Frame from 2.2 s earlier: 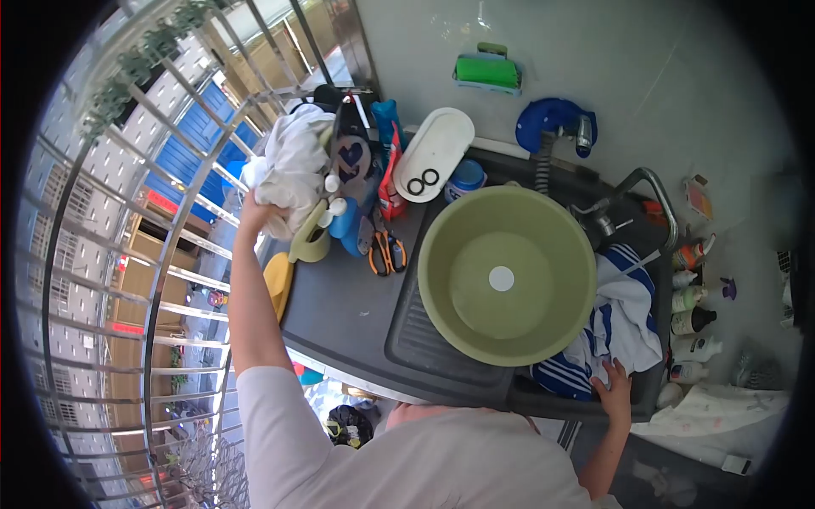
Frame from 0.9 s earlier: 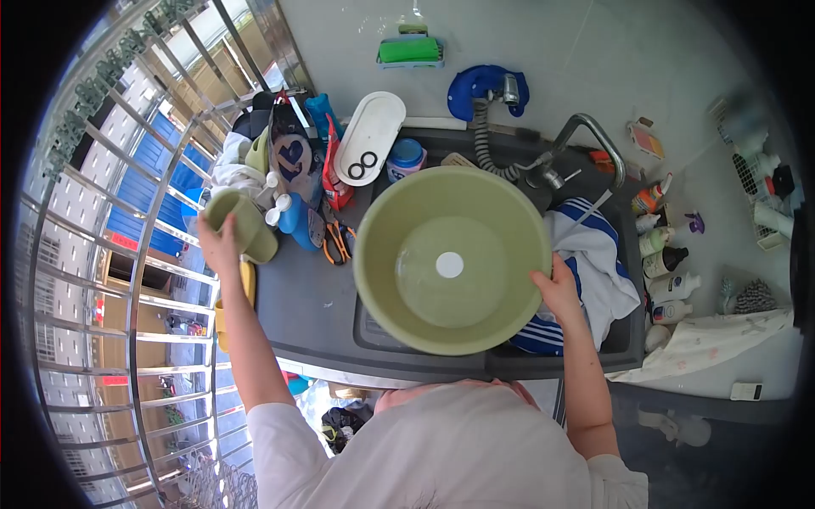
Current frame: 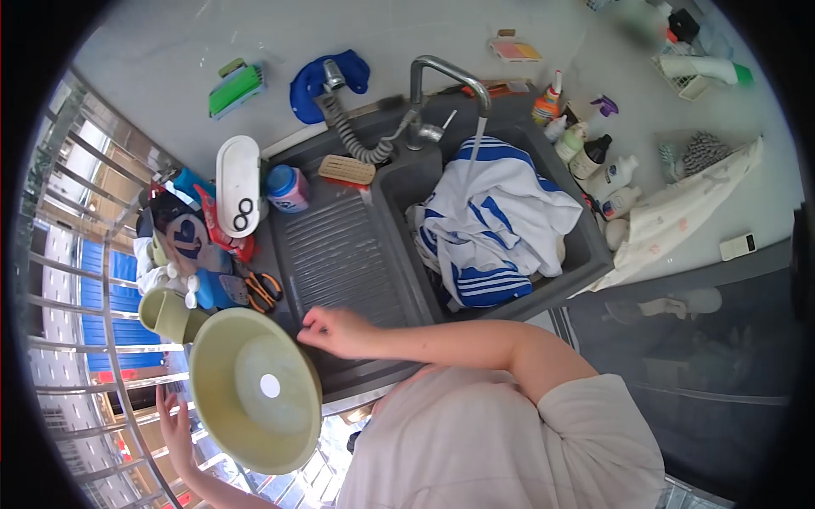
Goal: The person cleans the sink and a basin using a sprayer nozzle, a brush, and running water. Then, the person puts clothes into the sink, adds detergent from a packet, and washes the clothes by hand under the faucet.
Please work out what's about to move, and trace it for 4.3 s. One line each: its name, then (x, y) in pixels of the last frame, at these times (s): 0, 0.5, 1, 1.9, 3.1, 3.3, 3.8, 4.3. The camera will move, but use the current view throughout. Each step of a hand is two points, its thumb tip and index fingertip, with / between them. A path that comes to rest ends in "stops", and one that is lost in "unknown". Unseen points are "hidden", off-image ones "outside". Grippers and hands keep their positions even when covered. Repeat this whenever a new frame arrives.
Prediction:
red detergent packet: (224, 232) (224, 232) (224, 232) (224, 232) (218, 224) (209, 235) (234, 202) (514, 191)
white jacket with blue stripes: (494, 223) (503, 225) (520, 219) (487, 217) (507, 224) stops
left hand: (179, 404)/(160, 386) (287, 461)/(230, 428) (476, 347)/(438, 302) (501, 242)/(483, 203) (196, 211)/(185, 217) (181, 227)/(171, 234) (182, 180)/(168, 194) (531, 165)/(524, 158)
right hand: (310, 334)/(316, 322) (477, 246)/(474, 229) (563, 230)/(566, 224) (523, 218)/(516, 219) (467, 152)/(475, 166) (454, 153)/(462, 167) (453, 184)/(459, 201) (537, 213)/(512, 203)

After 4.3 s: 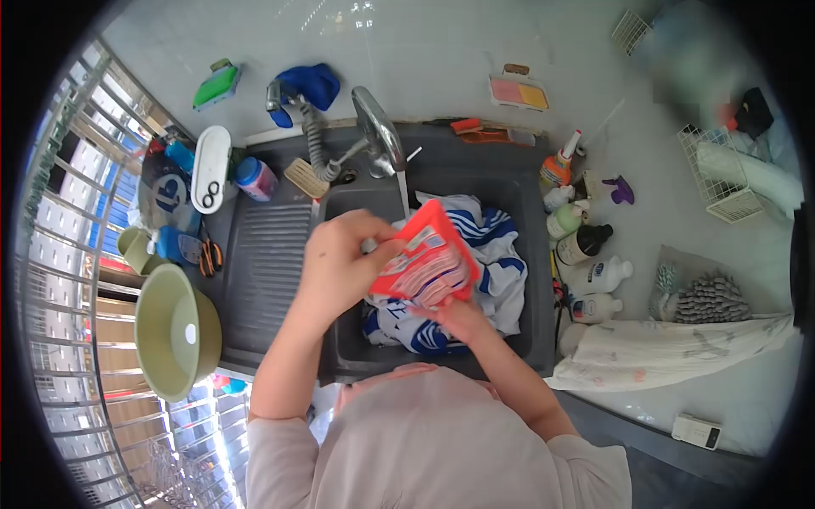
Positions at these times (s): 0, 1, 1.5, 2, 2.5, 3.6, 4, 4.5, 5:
red detergent packet: (427, 260) (491, 249) (480, 255) (515, 242) (531, 270) (407, 279) (209, 255) (176, 222) (186, 201)
left hand: (390, 248)/(388, 237) (419, 241)/(417, 233) (405, 252)/(404, 241) (440, 219)/(441, 208) (457, 253)/(458, 242) (376, 270)/(378, 260) (176, 241)/(177, 235) (150, 212)/(147, 212) (168, 182)/(163, 184)
right hand: (443, 293)/(431, 269) (511, 279)/(546, 248) unknown

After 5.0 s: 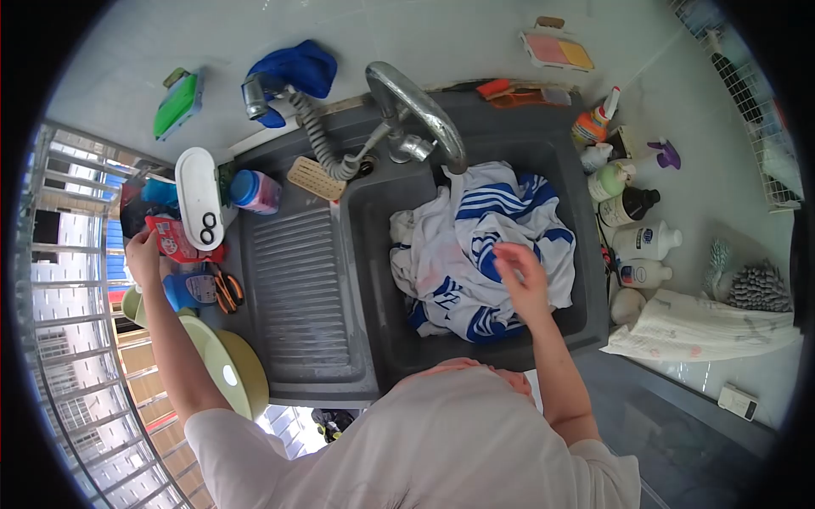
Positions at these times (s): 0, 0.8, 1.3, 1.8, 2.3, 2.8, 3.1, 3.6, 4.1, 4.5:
white jacket with blue stripes: (484, 255) (500, 253) (501, 268) (493, 265) (484, 261) (491, 269) (492, 268) (517, 288) (503, 291) (497, 284)
light blue garment: hidden hidden (474, 195) (474, 195) (466, 199) (474, 197) (475, 203) (479, 260) (463, 244) (474, 231)
left hand: (154, 231)/(149, 233) (392, 295)/(370, 261) (495, 319)/(484, 269) (468, 293)/(468, 265) (466, 297)/(460, 283) (463, 241)/(430, 207) (455, 239)/(443, 224) (464, 338)/(461, 313) (441, 310)/(441, 294) (465, 235)/(449, 202)
right hand: (498, 264)/(499, 249) (450, 239)/(455, 211) (522, 311)/(537, 287) (498, 303)/(501, 271) (468, 194)/(483, 170) (483, 209)/(512, 184) (492, 222)/(498, 204) (513, 327)/(506, 291) (481, 278)/(473, 256) (465, 203)/(475, 189)

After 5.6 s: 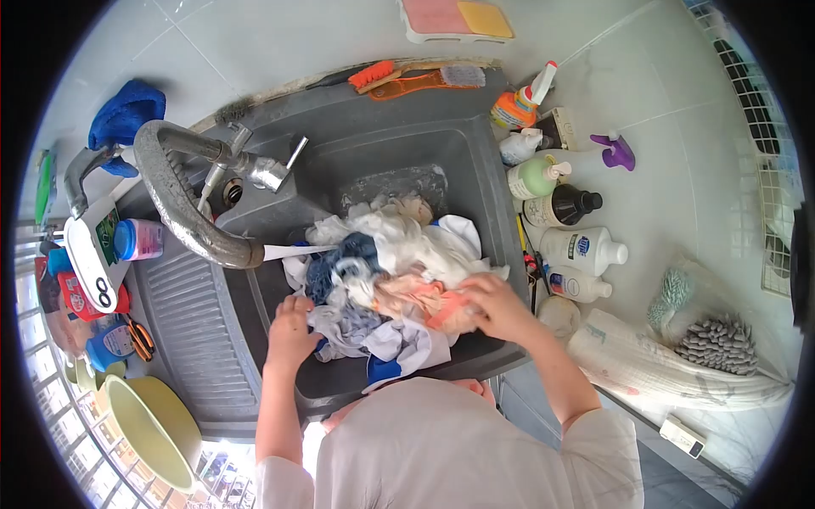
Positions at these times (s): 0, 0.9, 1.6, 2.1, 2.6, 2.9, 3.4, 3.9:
white jacket with blue stripes: (401, 337) (388, 293) (390, 323) (397, 310) stops
pale pink garment: (410, 295) hidden (383, 287) (379, 252) (390, 252) (375, 254) stops
white sock: hidden hidden hidden hidden (366, 234) (331, 262) (306, 273) (375, 273)
left hand: (321, 330)/(316, 305) (367, 256)/(362, 224) (373, 324)/(380, 308) (350, 238)/(342, 238) (353, 253)/(354, 254) (304, 270)/(308, 272) (296, 275)/(282, 262) (388, 320)/(378, 298)
right hand: (475, 315)/(460, 300) (383, 245)/(378, 220) (428, 343)/(441, 334) (406, 262)/(411, 241) (419, 250)/(415, 239) (413, 266)/(414, 247) (410, 247)/(410, 241) (407, 282)/(398, 270)

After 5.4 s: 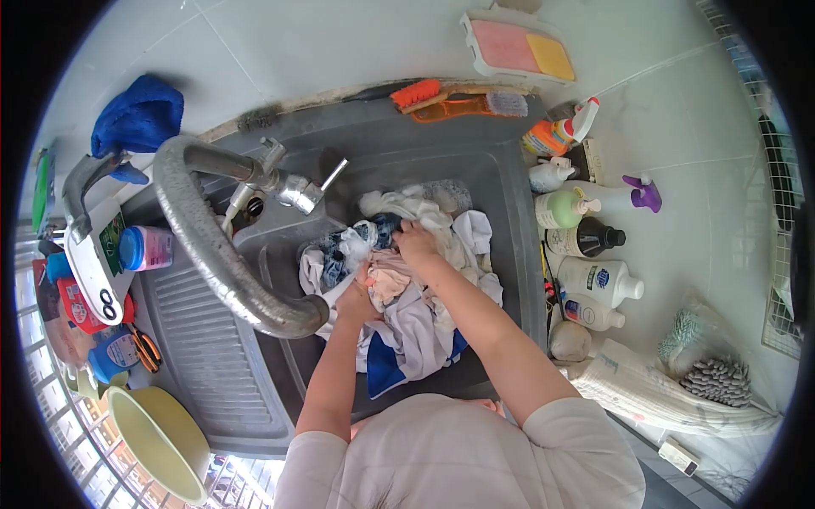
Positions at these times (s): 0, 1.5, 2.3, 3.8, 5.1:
pale pink garment: (388, 271) (388, 271) (388, 271) (400, 272) (416, 212)
dark blue patterned garment: (360, 244) hidden hidden hidden (338, 247)
white sock: hidden (337, 280) (366, 306) hidden hidden
purple sock: hidden (507, 360) outside (355, 299) (380, 325)
left hand: (383, 310)/(366, 261) (346, 300)/(327, 244) (370, 314)/(357, 260) (391, 338)/(383, 294) (396, 279)/(362, 246)
right hand: (401, 241)/(397, 236) (550, 307)/(553, 297) (580, 460)/(609, 424) (413, 325)/(415, 309) (415, 225)/(416, 207)

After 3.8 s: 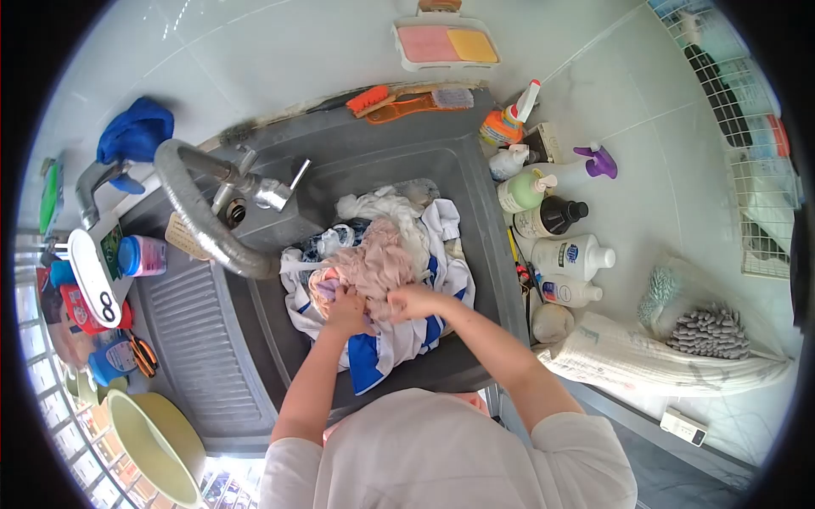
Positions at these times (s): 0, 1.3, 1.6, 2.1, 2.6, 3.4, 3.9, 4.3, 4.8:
white jacket with blue stripes: (395, 324) (395, 324) (395, 324) (400, 343) (403, 333) (386, 302) (389, 313) (392, 316) (385, 317)
pale pink garment: (372, 265) (386, 211) (387, 204) (387, 204) (405, 235) (408, 201) (410, 216) stops
dark blue patterned garment: hidden (315, 248) (315, 248) (343, 271) (357, 286) (350, 239) stops
left hand: (372, 332)/(361, 290) (372, 275)/(339, 248) (371, 280)/(347, 261) (378, 334)/(371, 319) (366, 343)/(369, 335) (352, 305)/(353, 293) (372, 354)/(371, 337) (370, 335)/(370, 329) (347, 343)/(317, 326)
right hand: (390, 316)/(391, 301) (389, 225)/(388, 208) (338, 227)/(340, 207) (370, 286)/(381, 276) (380, 307)/(395, 291) (362, 213)/(366, 205) (406, 323)/(412, 289) (406, 316)/(400, 279) (421, 279)/(444, 249)

